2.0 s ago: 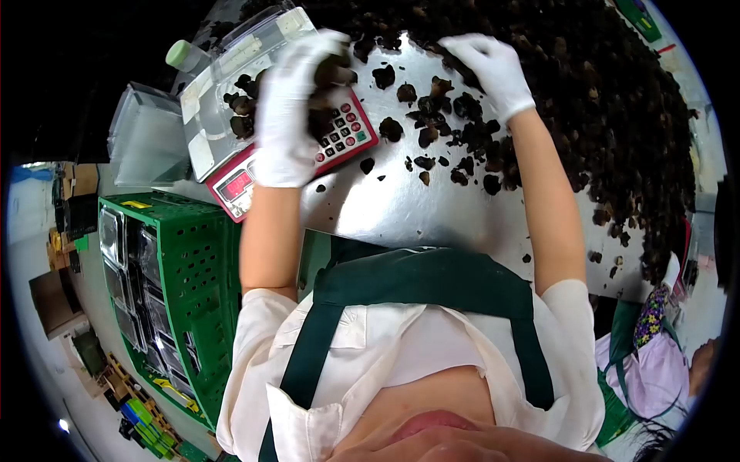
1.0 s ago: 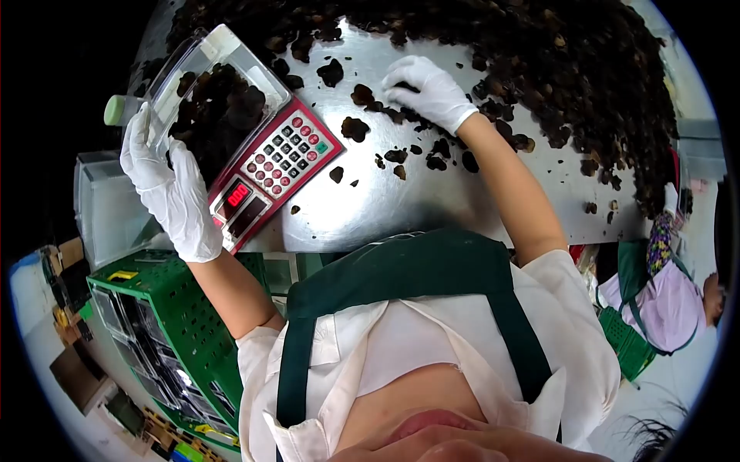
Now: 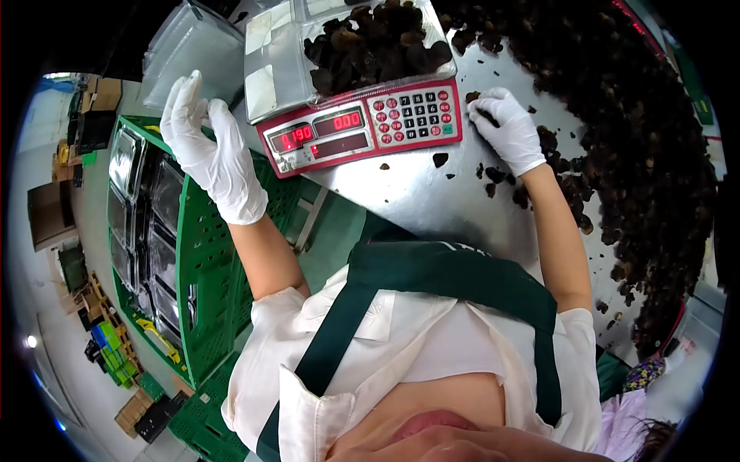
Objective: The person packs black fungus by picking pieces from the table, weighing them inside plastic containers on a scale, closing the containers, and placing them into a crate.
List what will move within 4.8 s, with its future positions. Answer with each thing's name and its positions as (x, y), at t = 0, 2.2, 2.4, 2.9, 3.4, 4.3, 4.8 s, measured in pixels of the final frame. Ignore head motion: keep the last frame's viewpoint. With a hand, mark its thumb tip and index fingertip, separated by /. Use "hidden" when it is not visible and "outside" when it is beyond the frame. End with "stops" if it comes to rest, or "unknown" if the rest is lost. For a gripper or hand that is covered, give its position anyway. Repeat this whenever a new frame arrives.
left hand: (219, 100)/(194, 78) outside outside (311, 51)/(308, 33) (300, 99)/(321, 53) (319, 99)/(324, 58) (331, 100)/(332, 61)
right hand: (473, 113)/(473, 103) (507, 76)/(494, 84) (473, 84)/(464, 80) (488, 55)/(465, 46) (452, 81)/(434, 76) (441, 75)/(436, 52) (465, 63)/(442, 54)

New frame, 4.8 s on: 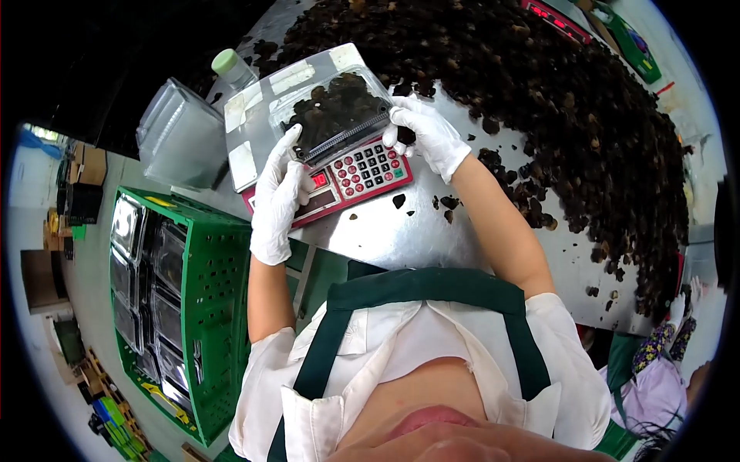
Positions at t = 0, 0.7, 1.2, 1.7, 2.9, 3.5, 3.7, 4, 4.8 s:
clear plastic clamshell container: (333, 114) (338, 195) (132, 328) (131, 267) hidden hidden hidden hidden hidden
left hand: (298, 164)/(295, 133) (252, 243)/(240, 197) (125, 364)/(112, 347) (102, 269)/(90, 260) (394, 154)/(394, 121) (485, 151)/(494, 137) (535, 289)/(556, 270) (527, 229)/(535, 212) (491, 159)/(495, 152)
right hand: (395, 113)/(378, 111) (398, 168)/(371, 150) (362, 183)/(346, 177) (468, 171)/(451, 167) (436, 156)/(441, 138) (614, 244)/(603, 225) (633, 267)/(622, 248) (581, 229)/(581, 224) (524, 178)/(528, 166)

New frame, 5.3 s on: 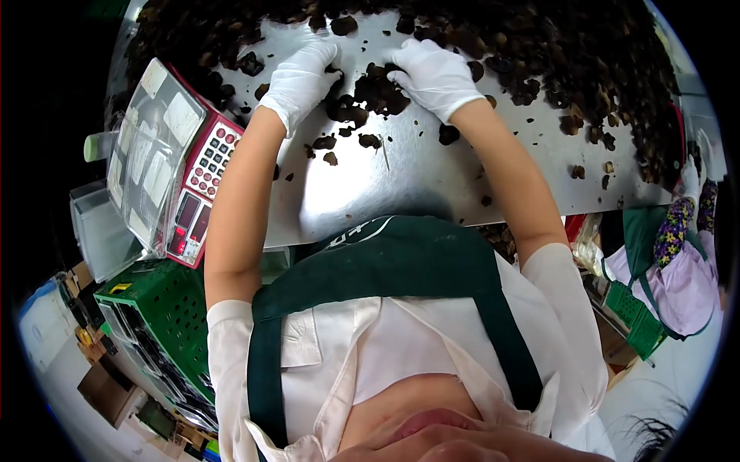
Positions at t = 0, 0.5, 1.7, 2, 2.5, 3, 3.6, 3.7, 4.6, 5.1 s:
handful of black fungus: (333, 83) (160, 184) (140, 169) (140, 169) (140, 169) (140, 169) (140, 169) (140, 169) hidden hidden
handful of black fungus: hidden hidden hidden hidden hidden hidden hidden hidden (205, 47) (151, 163)
left hand: (334, 74)/(332, 64) (147, 169)/(140, 157) (335, 107)/(349, 90) (312, 100)/(313, 92) (355, 93)/(355, 88) (337, 84)/(338, 89) (344, 124)/(342, 122) (344, 124)/(342, 123) (106, 208)/(102, 202) (105, 206)/(97, 182)
right hand: (398, 68)/(394, 56) (198, 76)/(189, 78) (396, 74)/(379, 56) (413, 56)/(404, 51) (426, 39)/(434, 24) (334, 11)/outside outside outside (115, 87)/(120, 101) (123, 205)/(108, 180)

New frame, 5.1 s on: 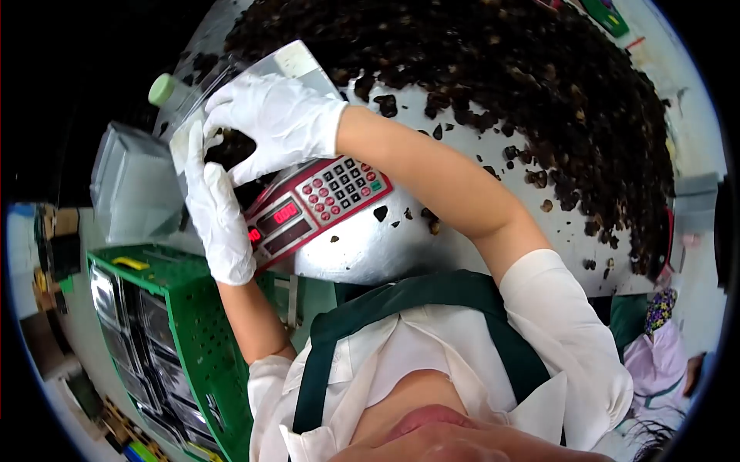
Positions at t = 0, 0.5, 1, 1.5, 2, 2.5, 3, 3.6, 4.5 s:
clear plastic clamshell container: (237, 136) (237, 136) (237, 136) (253, 147) (250, 156) stops
handful of black fungus: (235, 144) (256, 150) (256, 150) hidden hidden hidden hidden hidden hidden
small clump of black fungus: hidden hidden hidden hidden hidden hidden hidden (376, 268) (397, 183)
left hand: (218, 159)/(202, 124) (265, 160)/(242, 116) (186, 138)/(171, 120) (201, 121)/(193, 115) (206, 184)/(191, 162) (170, 190)/(157, 167) (203, 179)/(189, 163) (226, 196)/(229, 171) (217, 123)/(208, 123)
right hand: (232, 172)/(219, 131) (322, 53)/(301, 28) (451, 57)/(450, 45) (498, 62)/(479, 60) (268, 90)/(267, 79) (287, 67)/(286, 65) (366, 163)/(349, 152) (370, 273)/(361, 276) (360, 155)/(349, 156)

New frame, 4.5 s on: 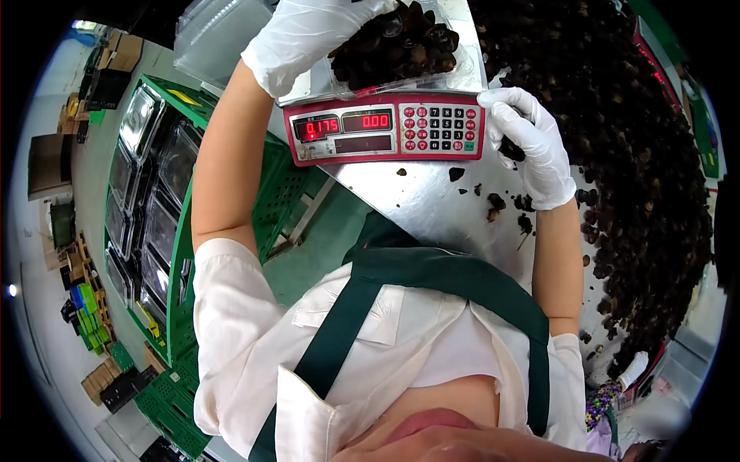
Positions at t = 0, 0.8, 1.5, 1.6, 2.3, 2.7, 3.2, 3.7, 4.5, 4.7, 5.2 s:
clear plastic clamshell container: (395, 49) (396, 50) (397, 51) (397, 51) (397, 51) (397, 51) (397, 48) (390, 45) (277, 98) (142, 162) (164, 168)
small clump of black fungus: (511, 148) (494, 112) (503, 72) (485, 45) (471, 35) (529, 48) (517, 105) (493, 96) (433, 168) (398, 190) (548, 229)
left hand: outside (375, 4)/outside outside outside outside outside outside (333, 79)/(330, 39) (220, 189)/(201, 130) (136, 237)/(124, 203) (160, 194)/(139, 181)
right hand: (496, 105)/(482, 101) (473, 76)/(455, 65) (509, 21)/(471, 33) outside/(449, 11) outside outside (503, 70)/(493, 81) (463, 64)/(465, 86) (412, 115)/(395, 134) (363, 139)/(339, 144) (560, 197)/(538, 196)

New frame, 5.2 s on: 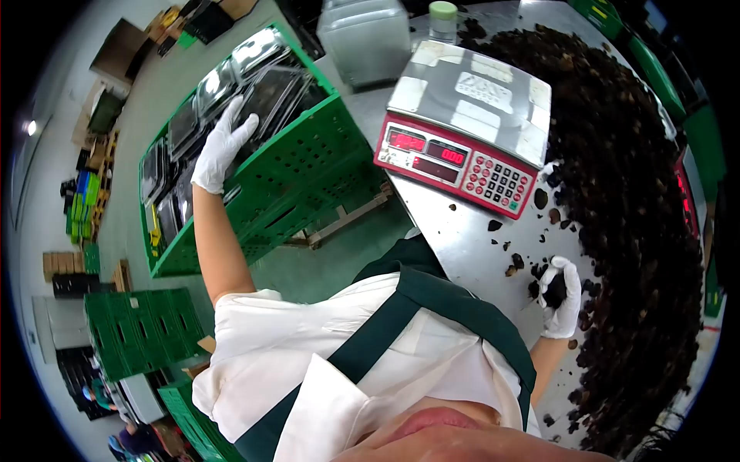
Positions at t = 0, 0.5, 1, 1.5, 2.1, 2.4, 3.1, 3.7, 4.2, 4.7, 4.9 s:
clear plastic clamshell container: (268, 102) (285, 93) hidden hidden hidden hidden hidden hidden hidden hidden hidden
clear plastic clamshell container: hidden hidden (372, 30) (489, 112) (500, 124) (497, 128) (503, 124) (501, 124) (506, 129) (510, 122) (509, 124)
small clump of black fungus: (555, 290) (559, 308) (560, 337) hidden hidden hidden hidden hidden hidden hidden hidden
handful of black fungus: hidden hidden hidden hidden (613, 248) (598, 195) (499, 128) (499, 128) (499, 128) (499, 128) hidden
handful of black fungus: hidden hidden hidden hidden hidden hidden hidden hidden (609, 207) (577, 133) (508, 123)
left hand: (254, 118)/(237, 99) (289, 65)/(271, 55) (352, 15)/(346, 14) (472, 132)/(483, 126) (469, 133)/(485, 114) (469, 123)/(485, 97) (470, 129)/(488, 80) (467, 129)/(485, 84) (471, 127)/(492, 87) (479, 107)/(487, 62) (496, 117)/(496, 65)
right hand: (572, 265)/(555, 261) (573, 286)/(560, 281) (567, 319)/(565, 310) (589, 228)/(618, 210) (626, 233)/(623, 224) (618, 186)/(606, 167) (576, 157)/(590, 143) (569, 164)/(589, 146) (621, 185)/(617, 182) (573, 103)/(560, 98) (497, 120)/(494, 98)

